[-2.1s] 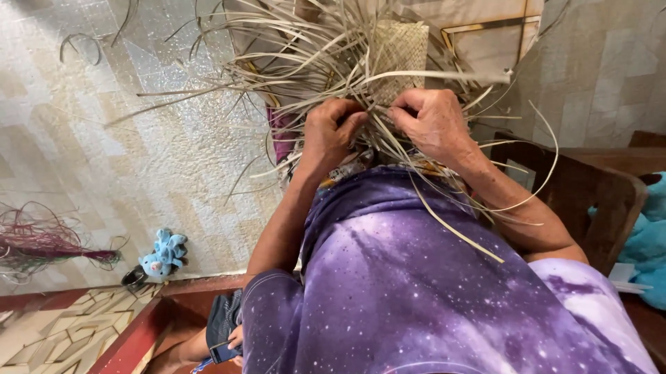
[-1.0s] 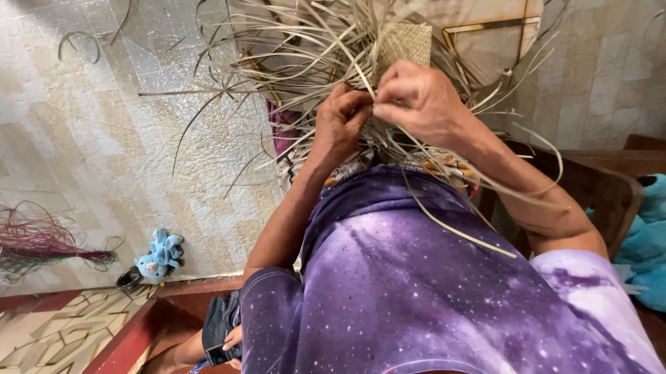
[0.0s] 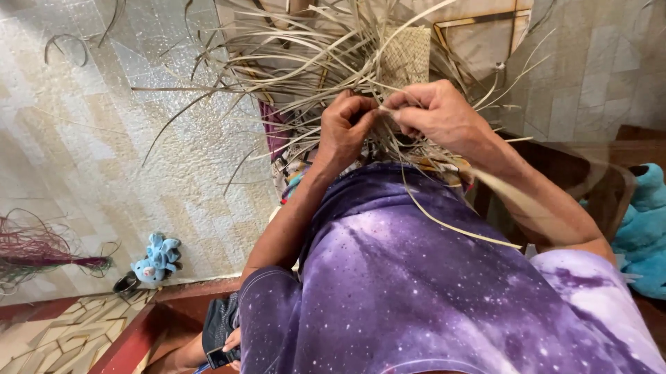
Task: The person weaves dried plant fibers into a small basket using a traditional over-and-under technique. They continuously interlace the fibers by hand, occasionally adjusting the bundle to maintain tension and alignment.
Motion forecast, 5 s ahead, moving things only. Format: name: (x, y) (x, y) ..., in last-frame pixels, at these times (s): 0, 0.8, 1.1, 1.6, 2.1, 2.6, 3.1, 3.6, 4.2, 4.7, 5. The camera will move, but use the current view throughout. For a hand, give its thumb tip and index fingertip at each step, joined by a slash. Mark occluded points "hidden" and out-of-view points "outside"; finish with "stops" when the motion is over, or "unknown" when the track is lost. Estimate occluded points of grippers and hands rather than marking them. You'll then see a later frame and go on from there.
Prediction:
left hand: (379, 108)/(376, 111) (381, 104)/(380, 110) (386, 106)/(383, 111) (393, 111)/(385, 116) (384, 108)/(377, 117) (383, 105)/(367, 126) (384, 103)/(384, 108) (379, 104)/(376, 83) (375, 103)/(372, 93) (371, 101)/(368, 100) (371, 103)/(362, 100)
right hand: (397, 117)/(384, 113) (392, 118)/(396, 116) (390, 130)/(393, 131) (407, 118)/(395, 113) (399, 108)/(386, 97) (407, 85)/(398, 78) (417, 89)/(402, 96) (382, 101)/(371, 88) (388, 88)/(369, 79) (376, 87)/(368, 94) (366, 90)/(363, 97)

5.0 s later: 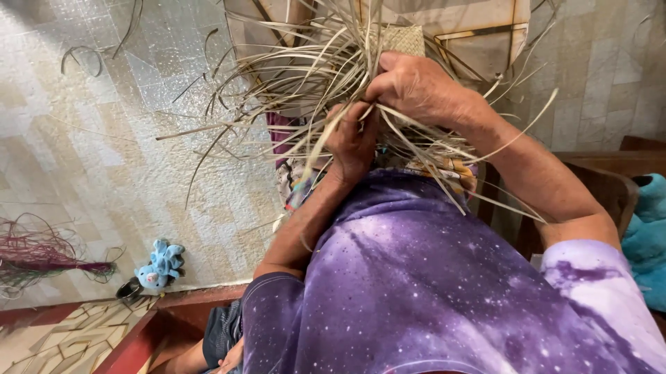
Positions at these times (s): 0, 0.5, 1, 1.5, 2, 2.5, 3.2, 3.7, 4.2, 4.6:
partly woven straw basket with loose fibers: (385, 79) (387, 77) (395, 79) (394, 82) (391, 85) (397, 84) (401, 85) (398, 87) (399, 91) (398, 81)
left hand: (375, 109)/(366, 106) (369, 89)/(369, 109) (382, 101)/(374, 106) (376, 112)/(378, 109) (374, 113)/(377, 104) (378, 111)/(379, 116) (387, 110)/(388, 111) (387, 110)/(389, 113) (384, 112)/(385, 118) (384, 103)/(385, 113)
right hand: (371, 96)/(367, 103) (376, 95)/(372, 96) (386, 123)/(394, 115) (379, 109)/(379, 109) (367, 89)/(369, 85) (381, 139)/(386, 135) (406, 118)/(394, 118) (387, 103)/(378, 88) (380, 90)/(384, 79) (392, 120)/(420, 123)

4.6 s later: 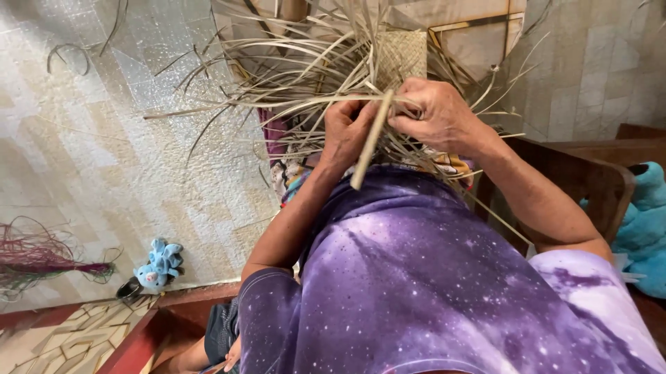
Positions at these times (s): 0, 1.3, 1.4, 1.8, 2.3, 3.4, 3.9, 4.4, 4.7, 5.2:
partly woven straw basket with loose fibers: (391, 79) (391, 74) (392, 73) (395, 74) (392, 77) (388, 83) (388, 79) (392, 94) (388, 84) (389, 83)
left hand: (378, 101)/(379, 111) (374, 101)/(370, 100) (379, 98)/(373, 98) (374, 77)/(368, 104) (372, 107)/(376, 106) (371, 110)/(375, 101) (372, 102)/(375, 109) (376, 113)/(368, 123) (374, 107)/(374, 112) (373, 102)/(374, 113)
right hand: (386, 119)/(415, 122) (379, 101)/(371, 93) (388, 101)/(381, 96) (379, 118)/(372, 94) (399, 108)/(389, 84) (367, 92)/(370, 88) (386, 128)/(382, 121) (357, 48)/(363, 38) (373, 85)/(379, 89) (385, 97)/(385, 101)

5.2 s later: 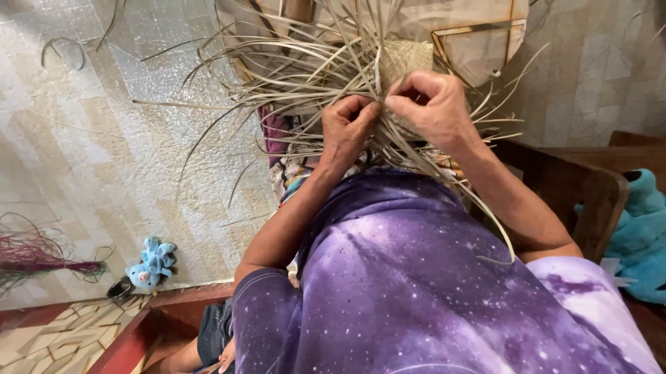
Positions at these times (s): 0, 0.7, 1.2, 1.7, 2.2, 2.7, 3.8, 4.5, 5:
partly woven straw basket with loose fibers: (393, 85) (392, 87) (386, 85) (395, 82) (398, 81) (399, 84) (395, 100) (392, 91) (391, 105)
left hand: (376, 104)/(377, 115) (371, 106)/(372, 115) (361, 104)/(358, 116) (364, 98)/(365, 104) (204, 91)/(112, 106) (390, 107)/(376, 104) (393, 122)/(378, 128) (385, 133)/(372, 137) (353, 131)/(354, 127)
right hand: (389, 99)/(390, 104) (375, 88)/(372, 86) (376, 99)/(388, 101) (390, 127)/(387, 132) (404, 129)/(387, 148) (403, 91)/(395, 84) (359, 87)/(368, 82) (417, 79)/(423, 56) (398, 111)/(410, 65)

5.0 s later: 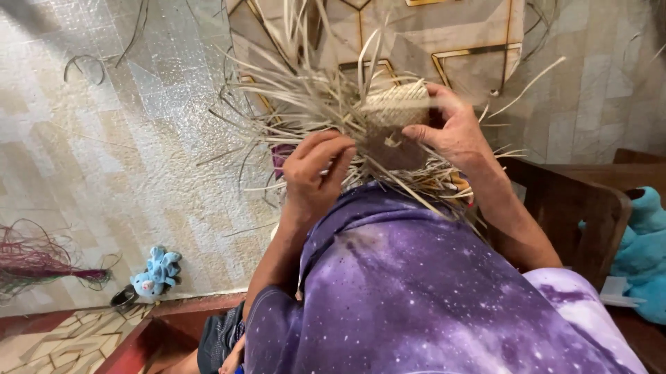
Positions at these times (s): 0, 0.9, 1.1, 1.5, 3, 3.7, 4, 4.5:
partly woven straw basket with loose fibers: (391, 123) (403, 126) (594, 49) (350, 24) (404, 53) (397, 108) (384, 123) (387, 132)
left hand: (354, 146)/(356, 143) (285, 104)/(273, 110) (229, 89)/(204, 70) (350, 144)/(352, 131) (370, 94)/(361, 81) (369, 120)/(339, 84) (373, 97)/(336, 66) (303, 22)/(295, 10)
right hand: (398, 128)/(410, 86) (426, 123)/(430, 87) (529, 48)/outside (384, 27)/(379, 18) (411, 74)/(431, 42) (388, 157)/(417, 96) (380, 170)/(400, 116) (399, 179)/(409, 120)

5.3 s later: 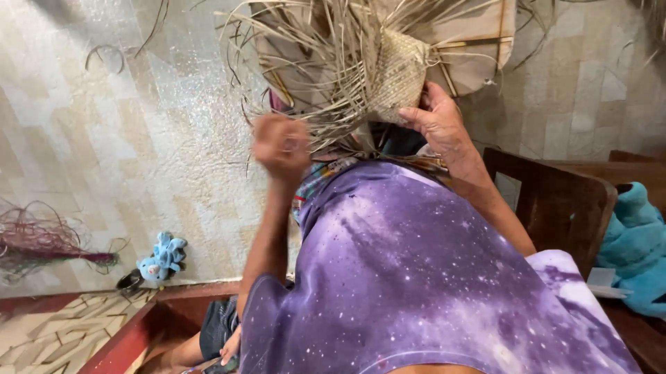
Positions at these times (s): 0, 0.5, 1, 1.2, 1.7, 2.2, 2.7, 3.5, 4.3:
partly woven straw basket with loose fibers: (389, 77) (388, 75) (386, 73) (389, 68) (390, 70) (396, 68) (397, 70) (399, 65) (397, 62)
left hand: (300, 123)/(296, 127) (361, 109)/(355, 108) (360, 102)/(351, 109) (362, 102)/(354, 107) (375, 96)/(353, 79) (384, 99)/(379, 83) (369, 101)/(373, 93) (386, 95)/(381, 97) (380, 99)/(376, 104)
right hand: (399, 111)/(412, 81) (396, 108)/(412, 76) (391, 105)/(405, 76) (395, 101)/(409, 75) (397, 105)/(412, 74) (372, 109)/(383, 82) (399, 89)/(397, 80) (416, 100)/(425, 95) (373, 89)/(394, 42)

